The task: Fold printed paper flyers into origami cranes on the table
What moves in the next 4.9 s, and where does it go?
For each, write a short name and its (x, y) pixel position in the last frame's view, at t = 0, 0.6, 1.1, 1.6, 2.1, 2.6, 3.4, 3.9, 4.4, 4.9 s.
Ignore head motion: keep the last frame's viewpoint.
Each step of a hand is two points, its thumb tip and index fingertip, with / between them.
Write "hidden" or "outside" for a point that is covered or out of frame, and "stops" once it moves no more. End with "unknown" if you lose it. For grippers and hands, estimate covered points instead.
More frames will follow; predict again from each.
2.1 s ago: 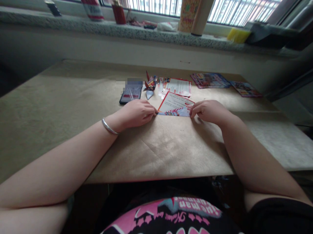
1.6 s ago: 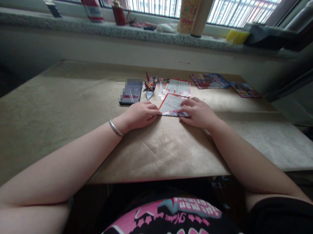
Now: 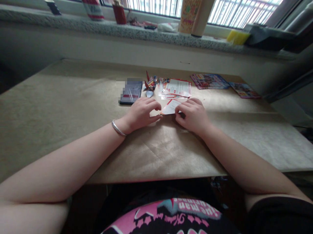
partly folded printed paper flyer: (173, 107) (171, 107) (171, 107) (166, 116) (168, 118) (167, 117) (167, 116) (166, 113) (165, 111) (166, 114)
left hand: (160, 115)/(158, 113) (160, 115)/(156, 117) (155, 114)/(151, 117) (159, 125)/(158, 125) (161, 127)/(167, 119) (164, 129)/(164, 117) (156, 131)/(165, 113) (161, 126)/(161, 120) (162, 121)/(160, 121) (162, 117)/(159, 120)
right hand: (178, 113)/(177, 115) (178, 114)/(177, 115) (190, 111)/(188, 112) (188, 114)/(186, 112) (183, 112)/(179, 111) (175, 118)/(171, 115) (175, 126)/(169, 113) (178, 119)/(171, 112) (177, 123)/(174, 124) (179, 124)/(176, 126)

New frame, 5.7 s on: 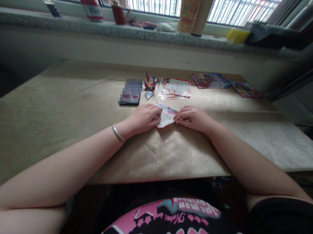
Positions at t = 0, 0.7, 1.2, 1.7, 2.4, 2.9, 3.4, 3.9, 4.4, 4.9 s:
partly folded printed paper flyer: (165, 115) (166, 114) (164, 113) (164, 112) (164, 111) (164, 109) stops
left hand: (160, 118)/(160, 118) (163, 117)/(160, 119) (161, 115)/(158, 118) (160, 114)/(157, 114) (163, 120)/(164, 116) (162, 118)/(165, 114) (162, 119)/(163, 115) (160, 116)/(162, 113) stops
right hand: (176, 123)/(174, 124) (175, 118)/(173, 117) (174, 120)/(169, 118) (173, 119)/(168, 117) (174, 115)/(168, 113) (176, 114)/(171, 114) (173, 116)/(168, 117) (176, 116)/(171, 116) (174, 115)/(169, 114) (179, 115)/(175, 116)

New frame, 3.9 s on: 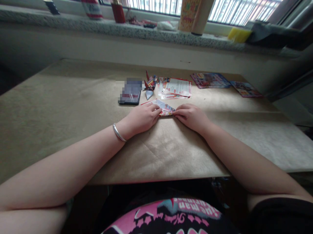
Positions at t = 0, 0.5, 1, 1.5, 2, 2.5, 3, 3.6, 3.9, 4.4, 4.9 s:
left hand: (160, 116)/(162, 113) (161, 116)/(165, 113) (161, 116)/(164, 112) (162, 118)/(164, 111) (163, 116)/(169, 111) (166, 118)/(170, 114) (166, 116)/(170, 111) (165, 116)/(168, 113) (166, 119)/(169, 117) (166, 119)/(168, 115) (167, 120)/(171, 114)
right hand: (176, 115)/(171, 115) (175, 114)/(169, 114) (179, 115)/(176, 116) (182, 115)/(178, 117) (183, 114)/(178, 116) (183, 112)/(179, 114) (181, 112)/(176, 113) (175, 115)/(168, 116) (175, 115)/(170, 116) (176, 114)/(172, 115) (183, 112)/(179, 113)

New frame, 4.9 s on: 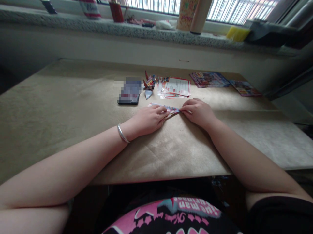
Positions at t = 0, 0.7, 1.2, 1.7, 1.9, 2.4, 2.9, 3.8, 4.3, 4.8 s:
right hand: (182, 111)/(179, 112) (184, 110)/(181, 112) (187, 111)/(185, 112) (187, 114)/(187, 115) (188, 113)/(187, 113) (186, 114)/(183, 116) (189, 114)/(185, 117) (190, 114)/(187, 117) (188, 114)/(182, 114) (187, 116)/(183, 118)

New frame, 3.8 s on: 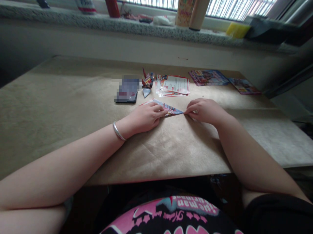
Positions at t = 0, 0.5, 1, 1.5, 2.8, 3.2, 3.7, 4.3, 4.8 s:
right hand: (189, 113)/(185, 116) (186, 112)/(180, 113) (186, 114)/(181, 117) (188, 114)/(184, 116) (178, 116)/(174, 117) (176, 117)/(172, 118) (177, 118)/(174, 120) stops

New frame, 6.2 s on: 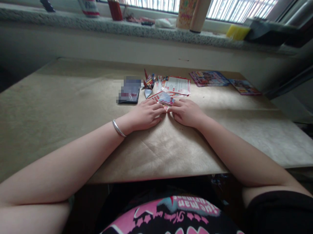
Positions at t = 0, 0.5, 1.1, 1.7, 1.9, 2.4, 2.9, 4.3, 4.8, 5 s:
left hand: (162, 118)/(167, 112) (159, 117)/(165, 113) (153, 113)/(158, 114) (153, 113)/(155, 115) (156, 114)/(153, 116) (163, 117)/(171, 111) (159, 117)/(168, 113) (157, 114)/(162, 107) (157, 114)/(161, 108) (156, 114)/(159, 102)
right hand: (173, 113)/(167, 113) (178, 113)/(171, 113) (186, 110)/(182, 113) (195, 109)/(190, 113) (195, 110)/(190, 113) (190, 108)/(186, 111) (181, 112)/(175, 113) (177, 112)/(170, 110) (181, 107)/(178, 107) (178, 110)/(176, 106)

